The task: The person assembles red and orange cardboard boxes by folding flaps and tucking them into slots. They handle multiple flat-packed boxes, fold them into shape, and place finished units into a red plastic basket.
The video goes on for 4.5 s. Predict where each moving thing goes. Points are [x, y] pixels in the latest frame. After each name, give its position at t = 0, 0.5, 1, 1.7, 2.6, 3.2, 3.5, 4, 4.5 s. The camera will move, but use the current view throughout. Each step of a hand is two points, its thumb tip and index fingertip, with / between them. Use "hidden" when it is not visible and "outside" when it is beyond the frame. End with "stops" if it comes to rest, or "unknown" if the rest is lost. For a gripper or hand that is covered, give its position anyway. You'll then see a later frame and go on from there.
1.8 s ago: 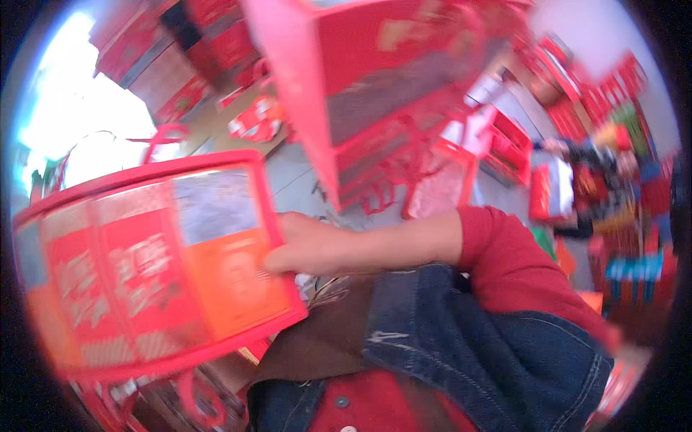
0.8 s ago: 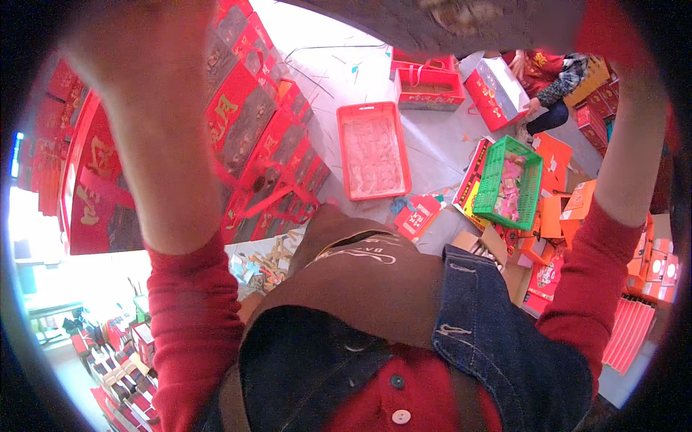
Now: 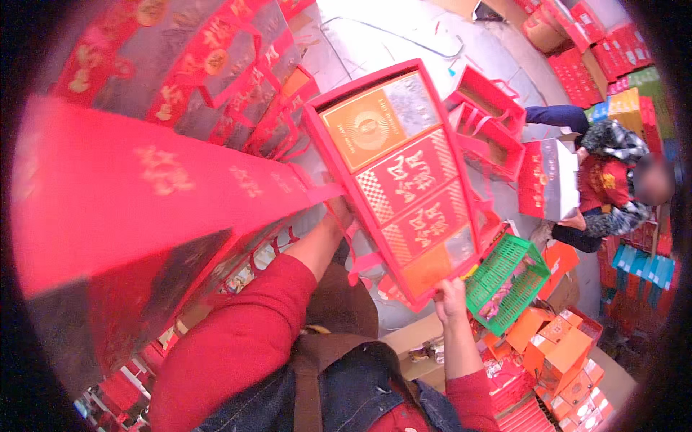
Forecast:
red gift box with handles, filled with small cartons: [395, 184] [374, 143] [339, 137] stops
red plastic basket: [484, 221] [484, 221] [484, 221] [454, 267] [484, 326] [457, 284] [451, 275] [442, 268] [437, 261]
stack of flat red box blanks: [395, 292] [395, 292] [395, 292] [395, 292] [395, 292] [395, 292] [397, 307] [392, 307] [394, 315]
left hand: [339, 171]/[355, 169] [353, 171]/[364, 169] [350, 191]/[350, 192] [330, 264]/[330, 262] [344, 278]/[341, 275] [368, 272]/[360, 264] [384, 242]/[384, 238] [396, 236]/[396, 231] [395, 234]/[396, 229]
right hand: [438, 281]/[438, 267] [439, 136]/[434, 134] [394, 138]/[398, 125] [391, 266]/[392, 261] [429, 262]/[427, 258] [379, 303]/[380, 302] [378, 298]/[388, 291] [388, 301]/[393, 284] [382, 313]/[380, 312]

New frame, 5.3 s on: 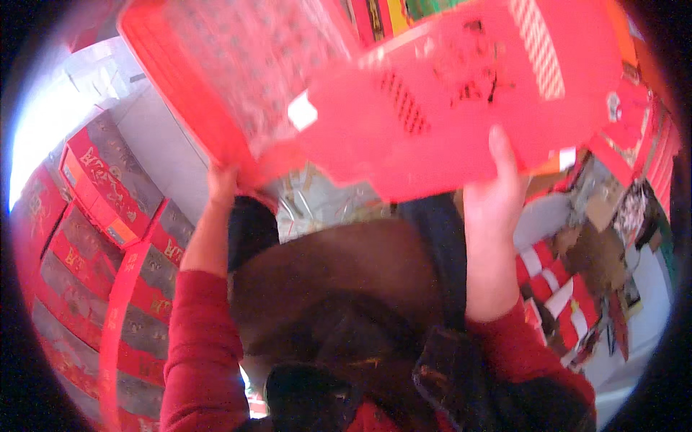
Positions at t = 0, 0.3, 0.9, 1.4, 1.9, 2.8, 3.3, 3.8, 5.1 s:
red plastic basket: [243, 81] [269, 64] [269, 96] stops
stack of flat red box blanks: [460, 103] [482, 94] [508, 118] [486, 56] [566, 138] [394, 370] [384, 381] [386, 395] outside
left hand: [234, 167]/[228, 151] [247, 181]/[236, 166] [391, 233]/[378, 223] [407, 217]/[398, 210] [366, 186]/[360, 175] [332, 350]/[299, 336] [360, 330]/[355, 339] [371, 344]/[368, 343] [360, 374]/[357, 365]
right hand: [491, 131]/[513, 105] [517, 151]/[543, 111] [542, 189]/[572, 145] [529, 133]/[562, 94] [560, 112]/[589, 61] [439, 299]/[456, 278] [400, 323]/[381, 330] [449, 337]/[457, 332] [428, 429]/outside

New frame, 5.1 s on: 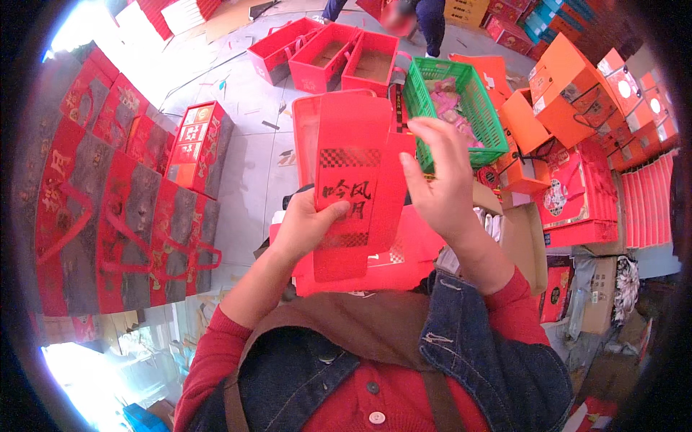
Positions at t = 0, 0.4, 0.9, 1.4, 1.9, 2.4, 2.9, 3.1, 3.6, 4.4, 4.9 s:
small red carton with gold lettering: [351, 189] [352, 199] [354, 196] [369, 181] [340, 180] [357, 218] [355, 222] [357, 225] [357, 227] [349, 232] [324, 224]
left hand: [347, 205]/[350, 196] [342, 204]/[343, 197] [341, 204]/[312, 164] [369, 249]/[343, 152] [335, 200]/[334, 151] [350, 208]/[337, 162] [351, 183]/[336, 159] [357, 189]/[327, 151] [359, 202]/[339, 156] [345, 197]/[338, 178] [274, 162]/[281, 167]
right hand: [411, 155]/[419, 127] [390, 176]/[393, 159] [393, 171]/[390, 152] [379, 158]/[378, 162] [359, 175]/[374, 105] [382, 187]/[377, 159] [380, 160]/[369, 145] [363, 170]/[352, 164] [361, 179]/[354, 164] [378, 193]/[374, 184] [487, 157]/[479, 147]

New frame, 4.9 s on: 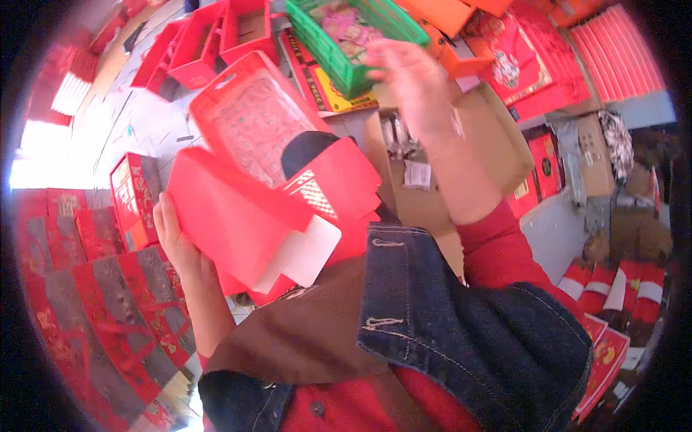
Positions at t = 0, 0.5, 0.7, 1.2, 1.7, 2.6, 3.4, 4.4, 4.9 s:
small red carton with gold lettering: [247, 221] [263, 234] [264, 232] [282, 193] [258, 195] [301, 221] [302, 221] [305, 236] [307, 239]
wrapped pastry packet: hidden [406, 131] [405, 129] [368, 209] [298, 195] hidden hidden hidden hidden
left hand: [165, 195]/[174, 195] [201, 200]/[209, 206] [197, 201]/[206, 202] [203, 190]/[209, 202] [198, 217]/[205, 213] [283, 235]/[237, 186] [269, 203]/[265, 186] [275, 212]/[263, 188] [269, 218]/[267, 202]
right hand: [390, 54]/[376, 46] [395, 142]/[402, 142] [401, 138]/[409, 136] [405, 205]/[383, 175] [343, 201]/[336, 160] [324, 231]/[312, 157] [310, 152]/[290, 137] [294, 192]/[277, 182] [321, 194]/[303, 177]

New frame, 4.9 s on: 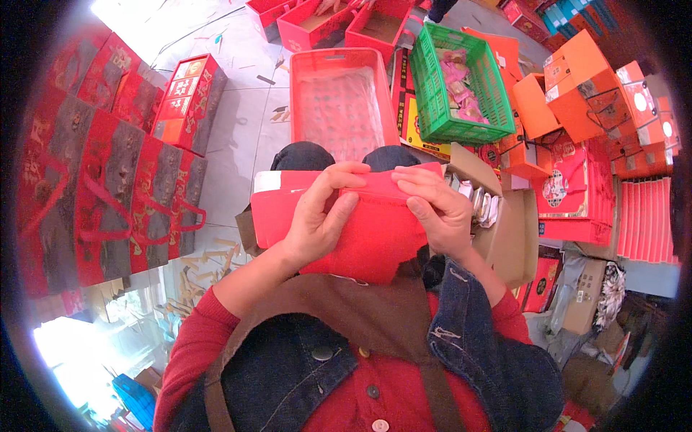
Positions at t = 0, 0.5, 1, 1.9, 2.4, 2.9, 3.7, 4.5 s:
stack of flat red box blanks: [287, 211] [287, 211] [287, 211] [287, 211] [287, 211] [287, 211] [354, 207] [357, 204]
small red carton with gold lettering: [373, 232] [374, 232] [368, 232] [368, 98] [372, 66] [356, 145] [352, 139] [352, 139]
left hand: [354, 196]/[362, 183] [358, 205]/[360, 190] [359, 207]/[360, 188] [319, 120]/[325, 102] [324, 115]/[316, 103] [321, 127]/[317, 116] [343, 259]/[346, 193] [338, 230]/[348, 194]
right hand: [408, 203]/[402, 181] [410, 207]/[404, 196] [390, 204]/[382, 184] [370, 152]/[366, 111] [381, 80]/[374, 77] [364, 151]/[367, 150] [390, 230]/[385, 162] [360, 206]/[361, 167]

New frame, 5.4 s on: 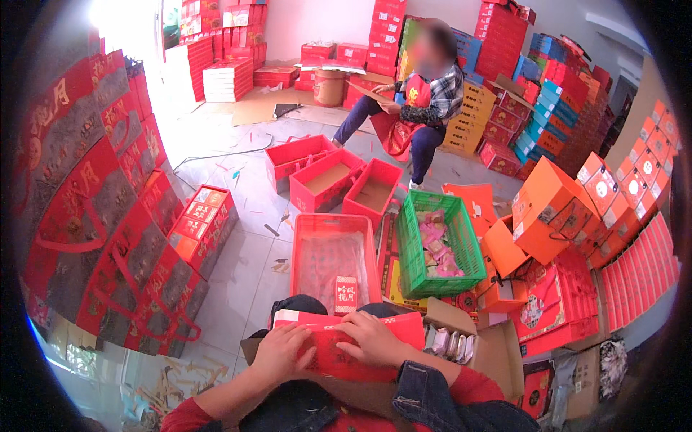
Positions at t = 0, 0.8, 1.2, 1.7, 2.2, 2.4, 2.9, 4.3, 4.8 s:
small red carton with gold lettering: hidden [343, 278] [350, 263] [341, 269] [339, 270] [351, 280] [347, 322] [352, 344] [356, 344]
left hand: [312, 351]/[308, 334] [321, 309]/[328, 290] [314, 303]/[322, 276] [313, 287]/[311, 270] [334, 302]/[294, 252] [345, 317]/[317, 259] [338, 319]/[317, 275] [340, 307]/[333, 301] [356, 318]/[333, 283]
right hand: [341, 346]/[339, 327] [388, 267]/[395, 260] [378, 275]/[393, 245] [400, 263]/[404, 243] [358, 289]/[359, 277] [349, 300]/[348, 287] [356, 315]/[375, 271] [377, 295]/[364, 292] [366, 306]/[354, 289]

